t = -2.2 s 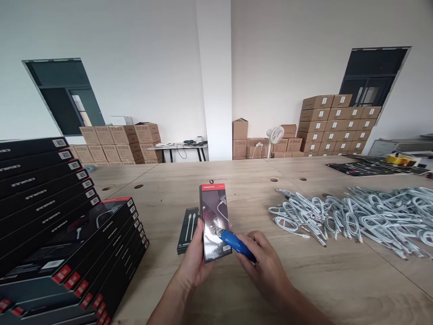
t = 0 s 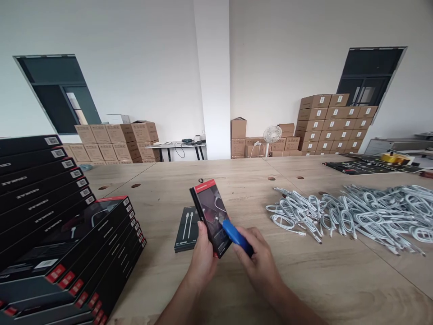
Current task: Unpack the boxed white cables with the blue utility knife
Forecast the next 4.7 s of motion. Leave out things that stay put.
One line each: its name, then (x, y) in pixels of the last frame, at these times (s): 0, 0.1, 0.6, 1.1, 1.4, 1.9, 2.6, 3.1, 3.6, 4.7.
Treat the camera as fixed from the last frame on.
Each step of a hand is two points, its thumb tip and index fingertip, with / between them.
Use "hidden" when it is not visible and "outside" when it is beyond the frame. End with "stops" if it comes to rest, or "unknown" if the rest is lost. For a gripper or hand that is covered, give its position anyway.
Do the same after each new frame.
blue utility knife: (236, 236) (244, 227) (260, 219) (254, 228) (249, 232) (253, 228) (263, 240) (271, 249) stops
black and red cable box: (212, 218) (220, 220) (235, 234) (219, 231) (231, 243) (227, 229) (241, 255) (249, 269) (243, 263) (222, 247)
clear plastic wrap: hidden hidden hidden hidden hidden hidden hidden (252, 247) (263, 248) (253, 242)
left hand: (202, 220)/(221, 211) (210, 221)/(224, 211) (223, 222)/(246, 235) (208, 218)/(230, 232) (220, 223)/(239, 244) (217, 220)/(238, 229) (222, 224)/(253, 257) (249, 270)/(254, 279) (239, 276)/(252, 266) (217, 249)/(233, 253)
right hand: (238, 241)/(234, 227) (243, 234)/(241, 221) (259, 224)/(259, 212) (255, 233)/(250, 221) (253, 237)/(246, 223) (254, 234)/(251, 218) (252, 234)/(257, 208) (270, 219)/(270, 225) (263, 232)/(268, 238) (250, 236)/(265, 247)

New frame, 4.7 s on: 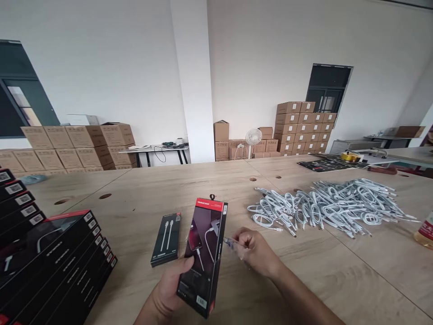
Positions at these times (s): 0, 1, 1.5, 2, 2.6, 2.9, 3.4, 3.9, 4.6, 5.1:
black and red cable box: (202, 256) (178, 241) (192, 244) (207, 246) (173, 266) (173, 269) (181, 263) (180, 259) (169, 260) (161, 275)
clear plastic wrap: (235, 246) (195, 306) hidden hidden hidden hidden hidden hidden hidden hidden
black inner tray: hidden hidden hidden hidden hidden hidden hidden hidden (215, 244) (220, 237)
left hand: (197, 259)/(214, 261) (165, 223)/(179, 220) unknown
right hand: (231, 241)/(246, 250) (210, 313)/(208, 318) unknown

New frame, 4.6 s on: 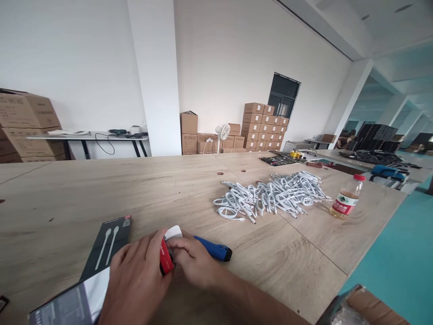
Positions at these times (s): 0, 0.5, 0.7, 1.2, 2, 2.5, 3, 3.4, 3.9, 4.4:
black and red cable box: (101, 289) (88, 313) (93, 314) outside (127, 289) (142, 282) (143, 262) (169, 260) (172, 277) (172, 283)
coiled white cable: hidden (174, 250) (175, 257) (182, 239) (214, 233) (214, 233) (214, 233) (214, 233) hidden hidden
black inner tray: (173, 252) (180, 242) (182, 249) (186, 263) (175, 253) (173, 264) hidden hidden hidden hidden
left hand: (162, 258)/(172, 232) (153, 270)/(162, 233) (160, 276)/(169, 236) (164, 298)/(171, 259) (173, 270)/(178, 228) (179, 268)/(172, 248) (148, 252)/(124, 236) (151, 253)/(159, 244) (155, 270)/(157, 259) (150, 279)/(166, 268)
right hand: (175, 251)/(165, 256) (196, 231)/(198, 220) (193, 244)/(190, 244) (204, 222)/(204, 225) (181, 244)/(173, 237) (184, 236)/(180, 242) (167, 284)/(170, 243) (189, 254)/(191, 229) (195, 252)/(197, 240) (195, 255)/(186, 254)

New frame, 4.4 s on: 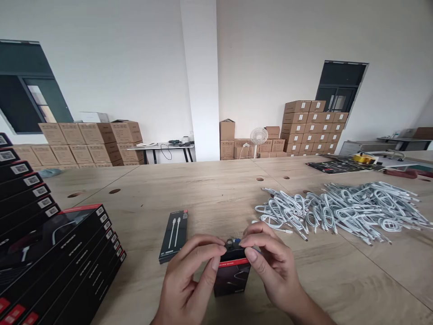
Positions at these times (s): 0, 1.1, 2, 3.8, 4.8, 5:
blue utility knife: (238, 242) (238, 242) (238, 242) (251, 255) (242, 234) (227, 259)
black and red cable box: (232, 269) (229, 263) (226, 240) hidden (5, 254) (5, 254)
black and red cable box: (174, 236) (174, 236) (174, 236) (174, 236) (196, 234) (193, 238)
left hand: (214, 260)/(228, 255) (218, 250)/(217, 229) (223, 249)/(217, 219) unknown
right hand: (249, 250)/(242, 247) (246, 246)/(241, 239) (243, 237)/(246, 230) (243, 253)/(244, 246) (239, 241)/(239, 238) (230, 266)/(225, 255)

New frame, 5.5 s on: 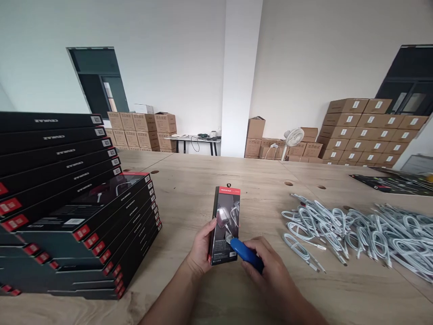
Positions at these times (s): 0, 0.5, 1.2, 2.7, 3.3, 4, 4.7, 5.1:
blue utility knife: (245, 253) (246, 252) (246, 253) (259, 265) (264, 257) (277, 245) (280, 276) (280, 276)
black and red cable box: (225, 226) (225, 225) (225, 224) (226, 221) (226, 221) (235, 229) (236, 234) (240, 235)
left hand: (219, 217)/(233, 219) (218, 217)/(233, 217) (218, 217)/(233, 220) (235, 235)/(232, 223) (235, 234)/(234, 223) (245, 248)/(242, 224) (228, 221)/(239, 225) (239, 227)/(249, 231)
right hand: (247, 261)/(241, 249) (245, 259)/(240, 249) (246, 260)/(240, 249) (246, 255)/(248, 255) (250, 245)/(251, 246) (264, 226)/(265, 231) (252, 240)/(262, 254) (254, 241)/(256, 260)

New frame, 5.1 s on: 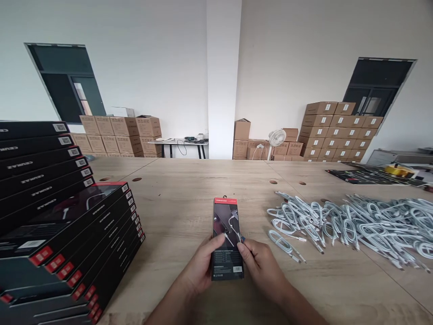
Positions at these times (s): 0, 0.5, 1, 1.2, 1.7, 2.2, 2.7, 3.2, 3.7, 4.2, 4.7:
blue utility knife: (254, 275) (254, 275) (254, 275) (254, 275) (254, 275) (254, 275) (254, 275) (252, 243) (251, 250) (245, 254) (227, 258)
black and red cable box: (227, 238) (227, 236) (227, 238) (233, 226) (231, 226) (229, 228) (227, 234) (207, 219) (220, 229) stops
left hand: (225, 231)/(235, 234) (231, 248)/(236, 237) (227, 250)/(233, 240) (230, 240)/(230, 228) (227, 244)/(228, 250) (232, 243)/(234, 243) (230, 244)/(230, 246) (214, 232)/(211, 227) (223, 244)/(222, 238) stops
right hand: (239, 243)/(243, 262) (249, 233)/(255, 250) (237, 246)/(235, 250) (236, 244)/(235, 244) (237, 248)/(243, 251) (237, 247)/(241, 253) (240, 244)/(239, 245) (263, 254)/(255, 244) (257, 253)/(249, 251) (253, 254)/(245, 251) (248, 256)/(247, 266)

